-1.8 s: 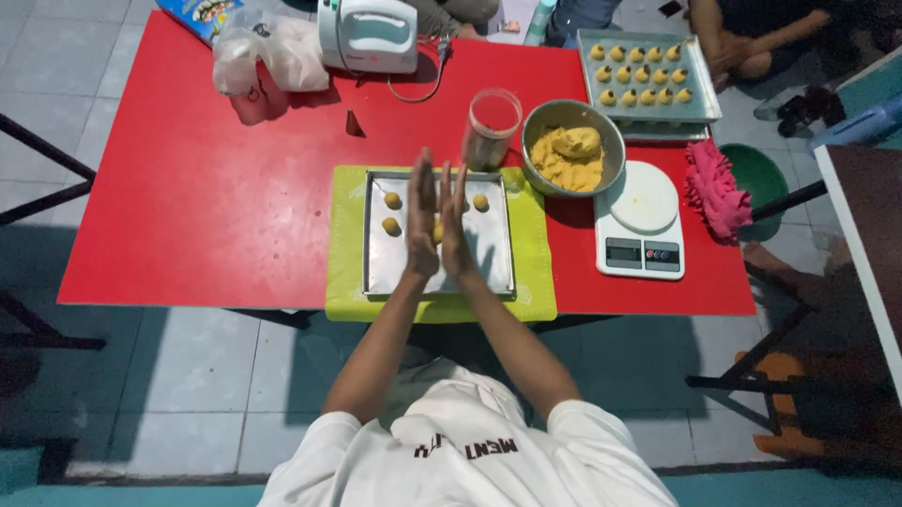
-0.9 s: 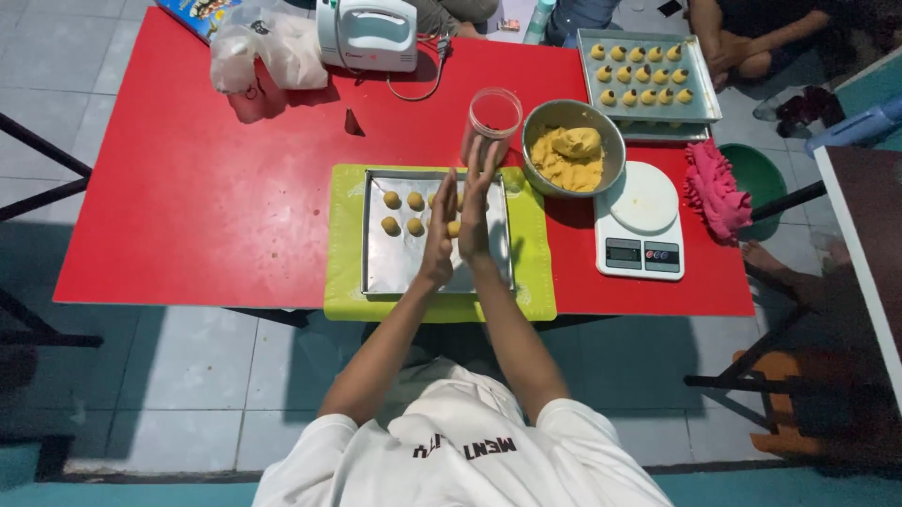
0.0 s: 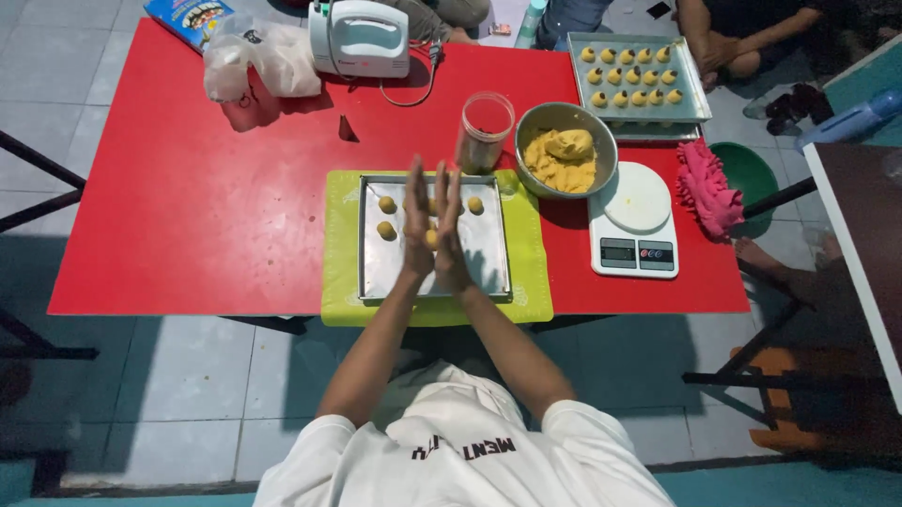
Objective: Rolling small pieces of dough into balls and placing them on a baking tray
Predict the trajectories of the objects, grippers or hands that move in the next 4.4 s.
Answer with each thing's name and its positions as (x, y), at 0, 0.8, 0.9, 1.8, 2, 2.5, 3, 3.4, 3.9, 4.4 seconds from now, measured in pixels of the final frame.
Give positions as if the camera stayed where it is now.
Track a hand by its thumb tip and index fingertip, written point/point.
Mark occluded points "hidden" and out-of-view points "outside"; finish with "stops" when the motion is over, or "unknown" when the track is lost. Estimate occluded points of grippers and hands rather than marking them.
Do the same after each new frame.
left hand: (420, 237)/(416, 167) (416, 251)/(423, 173) (418, 251)/(424, 174) (397, 234)/(406, 156) (412, 241)/(427, 172) (393, 212)/(406, 161) (421, 226)/(436, 179) (422, 225)/(432, 173) (418, 218)/(422, 171) (416, 217)/(423, 167)
right hand: (471, 211)/(476, 161) (473, 192)/(467, 143) (468, 204)/(447, 160) (482, 226)/(492, 162) (496, 221)/(506, 154) (487, 194)/(487, 144) (477, 198)/(470, 142) (468, 200)/(463, 149) (479, 194)/(473, 141) (461, 213)/(447, 159)

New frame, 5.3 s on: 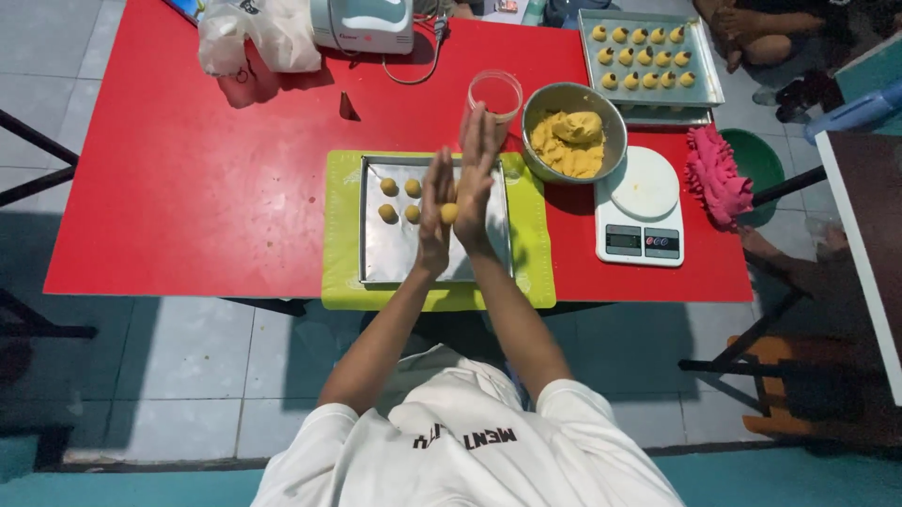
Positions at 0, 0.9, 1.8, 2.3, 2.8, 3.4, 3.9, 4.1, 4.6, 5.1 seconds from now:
yellow dough ball: (448, 213) (436, 220) (437, 209) (466, 202) (459, 210) stops
left hand: (420, 218)/(436, 156) (402, 201)/(422, 151) (426, 189)/(407, 128) (293, 188)/(282, 157) (279, 189)/(278, 170) stops
right hand: (490, 202)/(488, 124) (492, 187)/(484, 116) (467, 187)/(443, 167) (454, 213)/(460, 194) (451, 221)/(455, 201) (431, 231)/(428, 204) (447, 225)/(446, 202) (450, 227)/(453, 206) (437, 229)/(434, 207) (450, 227)/(450, 211)

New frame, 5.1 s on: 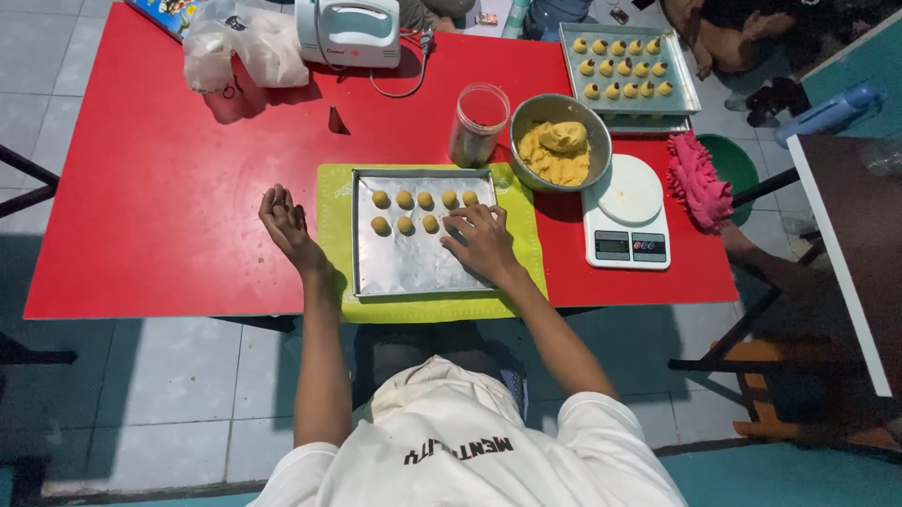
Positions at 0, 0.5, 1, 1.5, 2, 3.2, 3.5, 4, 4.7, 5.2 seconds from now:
right hand: (444, 238)/(443, 222) (555, 147)/(554, 126) (554, 150)/(552, 134) (556, 147)/(555, 143) (555, 147)/(553, 136) (561, 137)/(551, 138) (558, 135)/(557, 124) (575, 155)/(555, 121) (560, 134)/(562, 124) (585, 126)/(590, 116)

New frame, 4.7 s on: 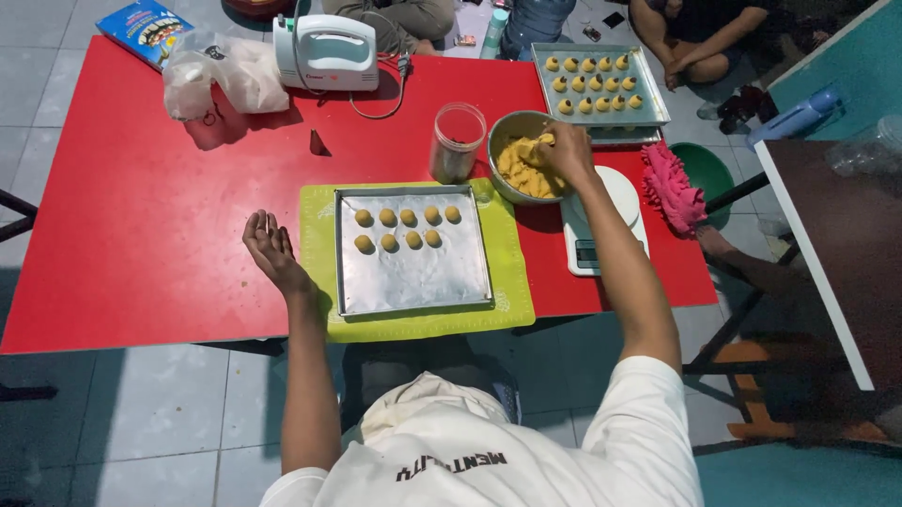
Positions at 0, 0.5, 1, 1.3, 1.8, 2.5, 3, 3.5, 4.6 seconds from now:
small yellow dough piece: (545, 139) (556, 136) (607, 192) (604, 201) stops
left hand: (256, 232)/(254, 215) (255, 231)/(253, 214) (258, 233)/(256, 215) (258, 231)/(257, 215) (274, 225)/(270, 216) stops
right hand: (536, 148)/(538, 138) (558, 140)/(562, 130) (611, 190)/(617, 178) (626, 190)/(628, 177) (627, 189)/(628, 181) (547, 159)/(546, 141) (536, 153)/(534, 145) (545, 156)/(540, 143) (618, 173)/(620, 164)

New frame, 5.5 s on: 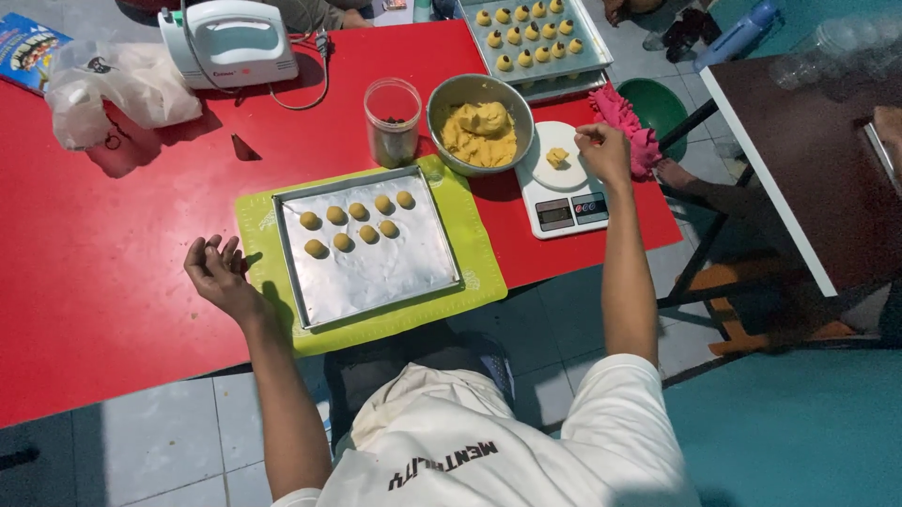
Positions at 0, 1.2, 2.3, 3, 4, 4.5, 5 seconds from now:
small yellow dough piece: (557, 158) (557, 157) (452, 206) (363, 242) (365, 249) (381, 255) (361, 264)
left hand: (206, 249)/(199, 241) (208, 250)/(201, 242) (290, 228)/(278, 210) (366, 279)/(338, 190) (356, 267)/(334, 180) (377, 270)/(361, 198) (365, 279)/(342, 192)
right hand: (579, 137)/(577, 129) (555, 162)/(562, 143) (462, 176)/(451, 182) (378, 198)/(361, 180) (404, 181)/(401, 144) (411, 196)/(409, 142) (370, 233)/(365, 182)

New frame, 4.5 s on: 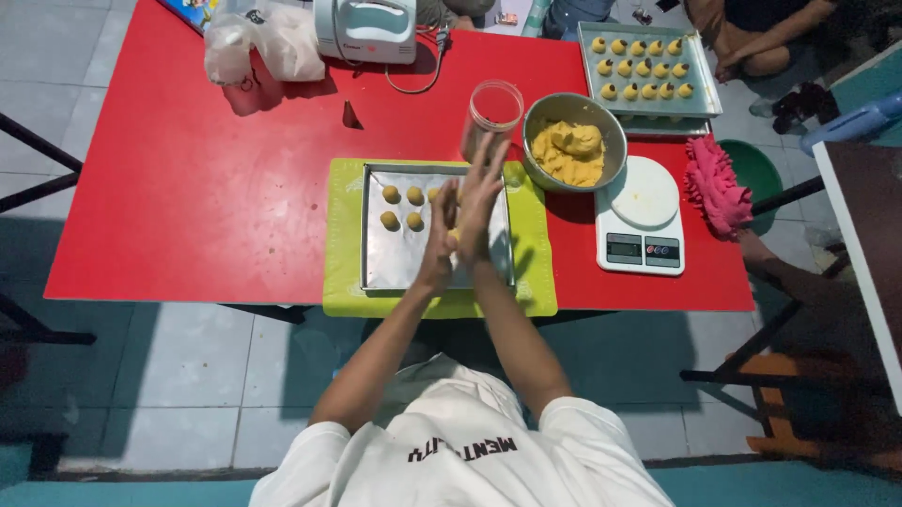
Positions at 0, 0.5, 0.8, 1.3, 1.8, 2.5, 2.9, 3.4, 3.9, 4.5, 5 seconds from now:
small yellow dough piece: (454, 237) (433, 240) (430, 240) (448, 228) (439, 237) (446, 235) (455, 235) (441, 240) (448, 240) (446, 238) (448, 230)
left hand: (449, 248)/(448, 181) (436, 253)/(432, 171) (437, 235)/(409, 154) (442, 245)/(427, 164) (451, 256)/(438, 173) (444, 243)/(423, 162) (461, 260)/(443, 176) (426, 247)/(419, 159) unknown
right hand: (502, 186)/(509, 139) (454, 212)/(459, 166) (448, 226)/(459, 170) (471, 182)/(480, 141) (473, 214)/(475, 156) (483, 206)/(485, 155) (507, 191)/(503, 151) (488, 190)/(506, 151) (502, 217)/(504, 165) (505, 206)/(504, 157) (494, 206)/(495, 160)

